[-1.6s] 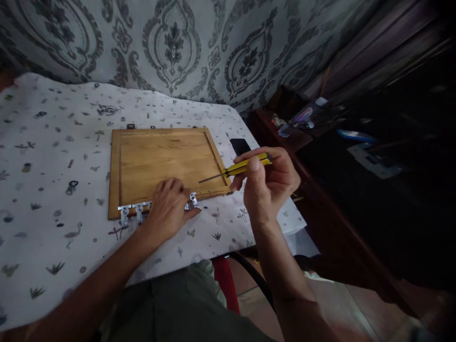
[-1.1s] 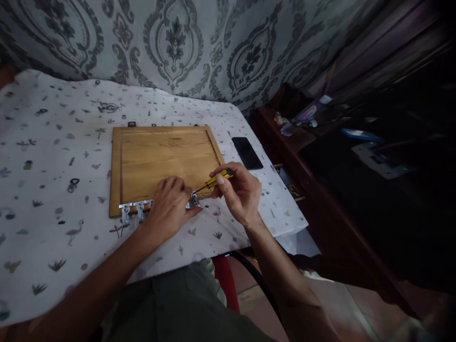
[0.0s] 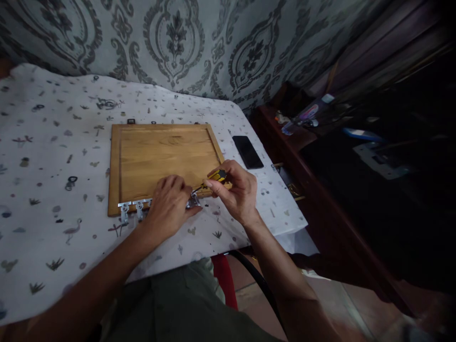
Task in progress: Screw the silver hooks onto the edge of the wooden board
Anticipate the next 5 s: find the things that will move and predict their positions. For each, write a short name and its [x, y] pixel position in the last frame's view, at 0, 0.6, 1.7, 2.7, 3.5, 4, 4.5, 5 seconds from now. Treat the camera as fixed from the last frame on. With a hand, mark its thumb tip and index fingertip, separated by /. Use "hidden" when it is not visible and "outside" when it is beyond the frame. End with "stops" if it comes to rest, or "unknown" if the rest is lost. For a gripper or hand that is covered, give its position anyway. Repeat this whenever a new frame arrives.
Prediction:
right hand: [201, 178]/[213, 182] [201, 177]/[206, 176] [206, 177]/[208, 180] [209, 177]/[208, 178] [208, 185]/[204, 186] [202, 185]/[202, 184] [220, 173]/[216, 173] [217, 177]/[215, 179]

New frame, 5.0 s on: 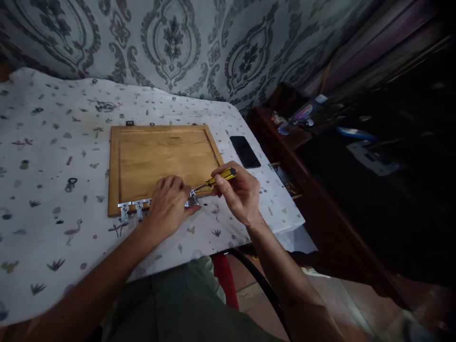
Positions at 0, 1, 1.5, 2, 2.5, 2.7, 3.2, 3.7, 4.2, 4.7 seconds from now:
yellow and black screwdriver: [216, 180] [207, 178] [208, 176] [212, 178] [210, 177] [210, 177] [211, 177] [224, 178] [243, 183] [248, 191]
left hand: [196, 204]/[190, 195] [196, 205]/[191, 193] [195, 205]/[190, 193] [196, 206]/[188, 193] [196, 204]/[189, 194] [196, 203]/[190, 195] [196, 204]/[190, 195] [196, 205]/[188, 196] [195, 202]/[187, 189] [233, 266]/[221, 237]
right hand: [215, 176]/[213, 178] [197, 179]/[202, 181] [198, 175]/[204, 180] [209, 172]/[211, 179] [203, 175]/[205, 180] [201, 176]/[205, 180] [210, 173]/[209, 175] [226, 172]/[223, 177] [247, 176]/[244, 181] [254, 184]/[248, 188]

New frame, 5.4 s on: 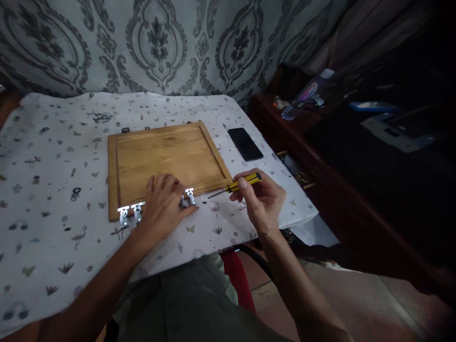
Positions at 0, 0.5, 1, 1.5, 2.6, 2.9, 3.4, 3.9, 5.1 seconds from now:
yellow and black screwdriver: [234, 186] [224, 179] [207, 176] [205, 178] [201, 175] [200, 178] [199, 177] [197, 177] [204, 177]
right hand: [237, 177]/[235, 182] [226, 171]/[224, 176] [204, 172]/[204, 175] [200, 175]/[200, 177] [186, 175]/[198, 173] [196, 180]/[194, 177] [187, 180]/[195, 180] [184, 178]/[195, 183] [199, 173]/[202, 176]

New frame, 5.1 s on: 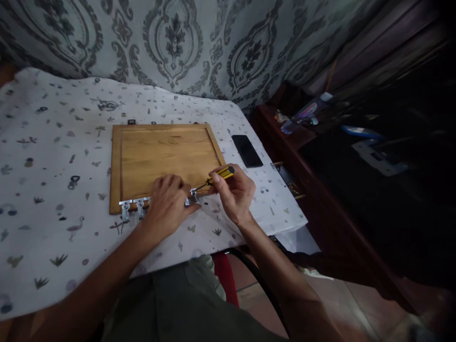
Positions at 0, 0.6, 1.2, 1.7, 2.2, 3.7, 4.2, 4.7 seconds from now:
yellow and black screwdriver: [214, 179] [228, 179] [265, 182] [258, 179] [249, 182] [247, 181] [248, 185] [248, 185]
silver metal hook: [108, 105] [108, 105] [108, 105] [108, 105] [108, 105] [106, 106] [190, 182] [207, 207]
left hand: [196, 203]/[189, 193] [195, 204]/[185, 194] [118, 184]/[117, 181] [100, 140]/[102, 140] [109, 125]/[102, 118] [107, 102]/[105, 100] [192, 179]/[182, 180] [213, 204]/[206, 206]
right hand: [212, 174]/[212, 177] [231, 173]/[229, 177] [280, 177]/[272, 179] [264, 177]/[262, 177] [250, 185]/[248, 184] [251, 182]/[250, 184] [223, 208]/[221, 191] [214, 218]/[212, 221]

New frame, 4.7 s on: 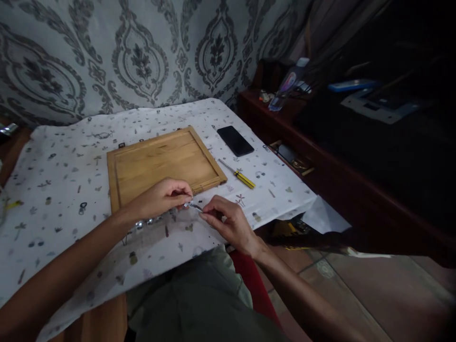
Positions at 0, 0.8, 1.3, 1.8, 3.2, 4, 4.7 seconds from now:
silver metal hook: [195, 205] [197, 192] [195, 194] [195, 194] [197, 197] stops
left hand: [194, 201]/[191, 204] [194, 211]/[184, 197] [195, 207]/[187, 196] [198, 206]/[189, 195] [194, 202]/[192, 190] [200, 199]/[195, 189] [199, 198]/[194, 189]
right hand: [199, 214]/[200, 217] [196, 197]/[201, 200] [195, 197]/[198, 202] [195, 198]/[197, 203] [202, 201]/[199, 197] [197, 209]/[192, 218] [196, 216]/[194, 224]

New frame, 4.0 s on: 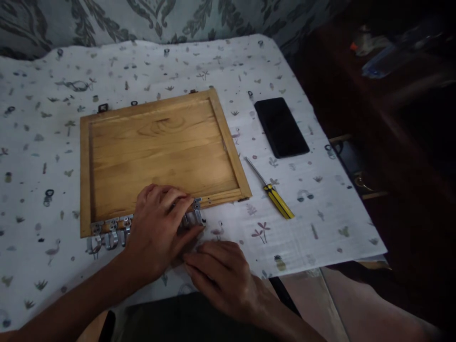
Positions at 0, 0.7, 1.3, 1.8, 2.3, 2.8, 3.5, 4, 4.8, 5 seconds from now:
left hand: [200, 220]/[196, 202] [199, 219]/[194, 203] [199, 220]/[194, 204] [199, 223]/[194, 204] [197, 219]/[191, 203] [198, 222]/[190, 202] [193, 221]/[186, 207] [192, 222]/[185, 211] stops
right hand: [189, 263]/[181, 262] [185, 272]/[182, 272] [187, 275]/[184, 273] [194, 268]/[188, 265] [208, 211]/[194, 195] [217, 217]/[197, 197] [217, 217]/[196, 197] [216, 217]/[197, 198] [208, 213]/[195, 197] [208, 213]/[194, 197]

